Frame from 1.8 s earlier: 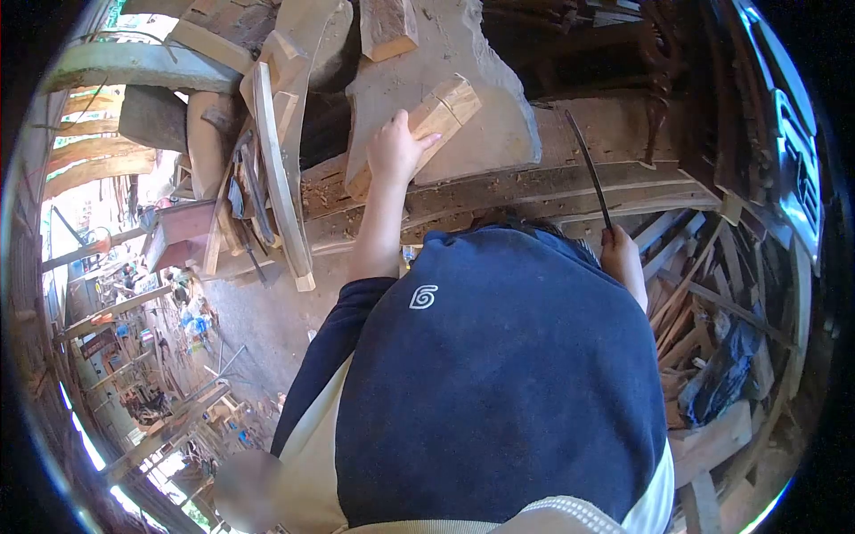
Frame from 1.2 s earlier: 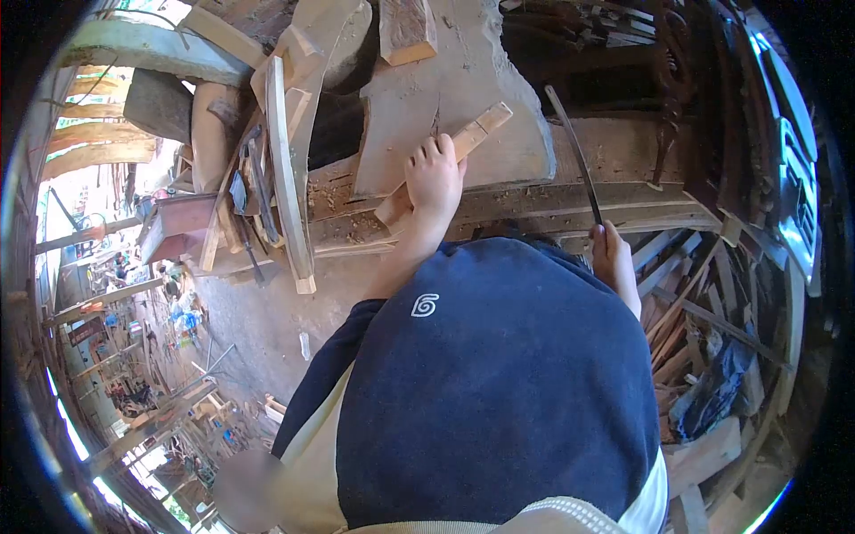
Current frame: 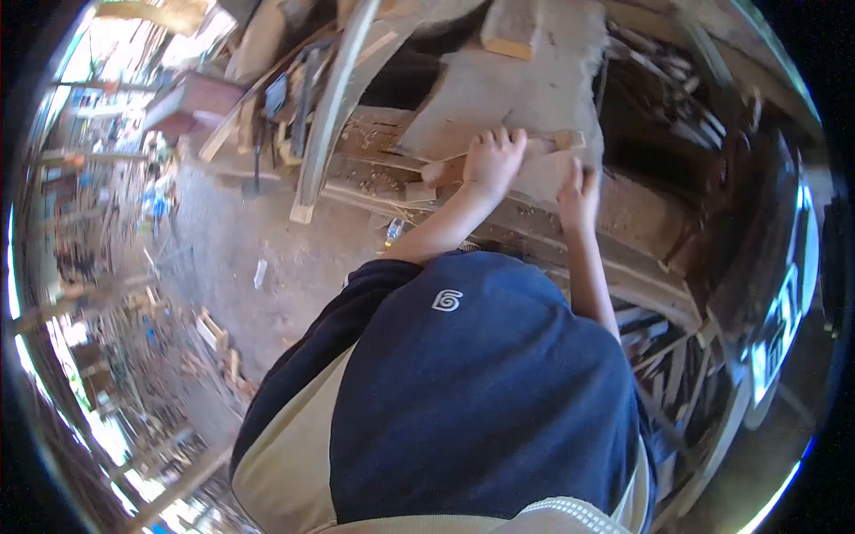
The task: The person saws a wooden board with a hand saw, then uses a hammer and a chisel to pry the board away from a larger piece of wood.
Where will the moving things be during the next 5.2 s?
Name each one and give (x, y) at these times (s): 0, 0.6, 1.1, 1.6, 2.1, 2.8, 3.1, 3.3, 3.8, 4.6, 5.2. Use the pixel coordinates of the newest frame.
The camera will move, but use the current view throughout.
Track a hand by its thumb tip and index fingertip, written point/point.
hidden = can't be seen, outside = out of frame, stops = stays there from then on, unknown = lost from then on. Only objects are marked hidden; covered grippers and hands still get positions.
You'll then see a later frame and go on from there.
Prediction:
light wooden block with nail holes: (508, 155) (492, 151) (470, 167) (485, 158) (504, 147) (500, 144) stops
narrow hand saw: (594, 120) (582, 166) stops
claw hammer: (303, 104) (303, 104) (303, 88) (370, 68) (575, 58) (560, 66) (575, 74) (582, 77) (643, 118) (663, 177) (641, 210)
left hand: (512, 154)/(508, 137) (508, 142)/(502, 127) (518, 131)/(508, 115) unknown
right hand: (572, 162)/(574, 169) (586, 148)/(588, 141) (300, 134)/(279, 132) unknown

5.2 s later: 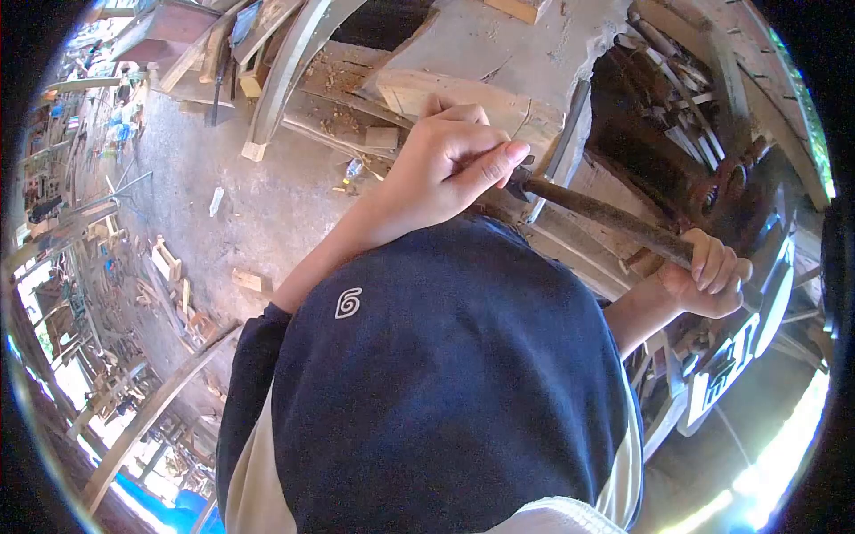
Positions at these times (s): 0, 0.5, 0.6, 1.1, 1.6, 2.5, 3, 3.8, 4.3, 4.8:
claw hammer: (615, 220) (597, 233) (597, 234) (600, 231) (577, 204) (578, 194) (640, 292) (638, 309) (623, 277) (557, 280)
left hand: (521, 159)/(495, 178) (501, 212)/(491, 215) (500, 216)/(492, 218) (392, 93)/(393, 100) (345, 97)/(345, 103) (348, 96)/(348, 94) (369, 70)/(367, 62) (437, 61)/(441, 58) stops
right hand: (734, 278)/(729, 293) (706, 285)/(701, 297) (701, 282)/(699, 294) (687, 267)/(687, 275) (662, 229)/(671, 239) (680, 206)/(646, 202) (690, 350)/(674, 327) (631, 316)/(646, 290) (635, 280)/(628, 263) (574, 248)/(571, 247)

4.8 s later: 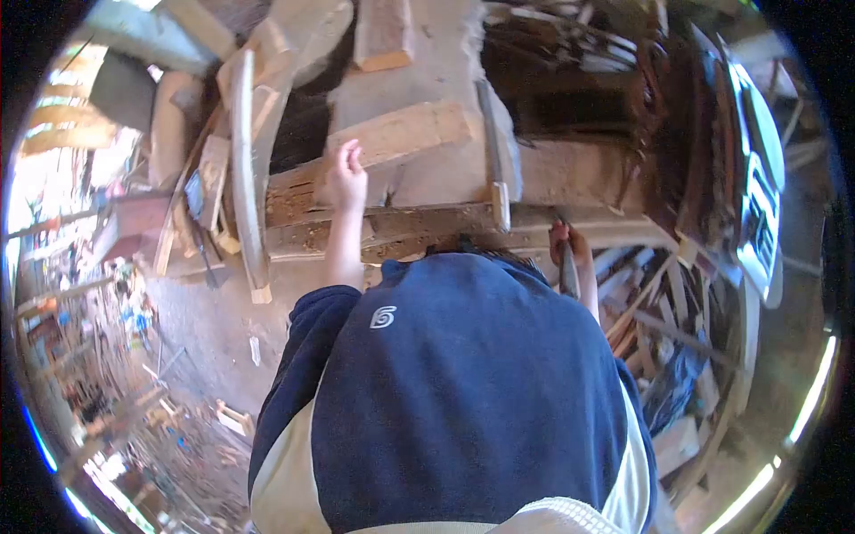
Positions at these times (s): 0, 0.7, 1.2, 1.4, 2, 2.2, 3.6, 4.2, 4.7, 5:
claw hammer: (566, 260) (576, 247) (571, 194) (558, 185) (554, 172) (553, 146) (420, 48) (426, 47) (426, 39) (430, 45)
small metal nail: hidden hidden (377, 59) hidden hidden hidden hidden (391, 44) hidden hidden
left hand: (355, 150)/(355, 143) (351, 145)/(350, 144) (374, 62)/(373, 61) (388, 38)/(387, 36) (397, 43)/(392, 39) (397, 39)/(392, 36) (398, 44)/(380, 40) (396, 44)/(379, 34) (400, 45)/(397, 43) (396, 44)/(393, 41)
right hand: (564, 224)/(561, 225) (572, 251)/(570, 259) (567, 195)/(563, 205) (551, 189)/(552, 199) (547, 176)/(552, 185) (542, 153)/(546, 159) (401, 39)/(412, 40) (407, 40)/(418, 42) (409, 32)/(419, 40) (411, 41)/(423, 47)

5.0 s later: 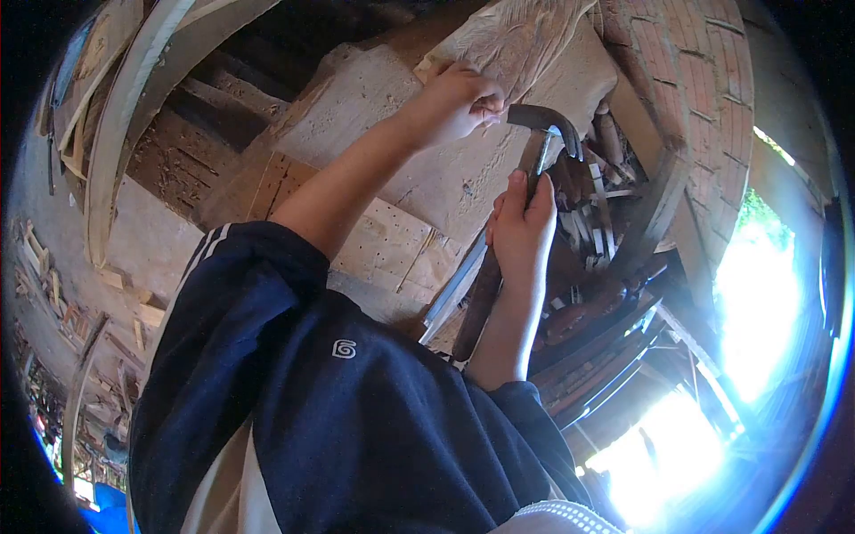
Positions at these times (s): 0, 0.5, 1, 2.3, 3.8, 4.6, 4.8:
claw hammer: (521, 207) (525, 198) (511, 192) (553, 268) (474, 399) (430, 356) (429, 353)
rough-grained brown wood piece: (514, 43) (514, 43) (514, 43) (523, 46) (501, 212) (461, 239) (468, 229)
left hand: (492, 114)/(496, 106) (472, 70)/(474, 36) (473, 68)/(478, 40) (485, 88)/(445, 23) (412, 267)/(401, 205) (394, 289)/(370, 243) (395, 290)/(369, 242)
right hand: (515, 174)/(511, 183) (516, 164)/(521, 172) (512, 161)/(523, 161) (566, 240)/(558, 236) (467, 398)/(468, 395) (435, 354)/(418, 354) (428, 377)/(419, 355)

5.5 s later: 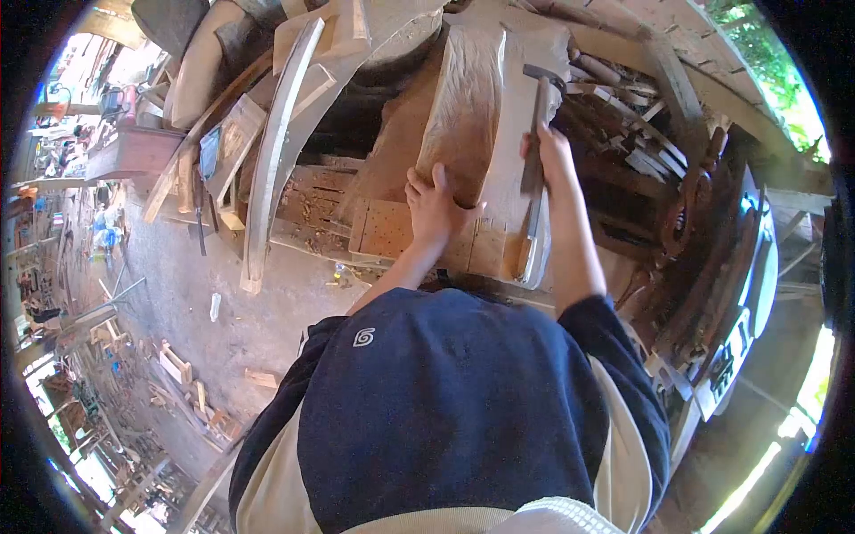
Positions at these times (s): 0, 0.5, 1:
claw hammer: (537, 127) (537, 240) (502, 235)
left hand: (480, 206)/(435, 164) (456, 204)/(428, 161) (440, 198)/(435, 173)
right hand: (536, 124)/(528, 133) (536, 274)/(534, 274) (509, 268)/(517, 265)

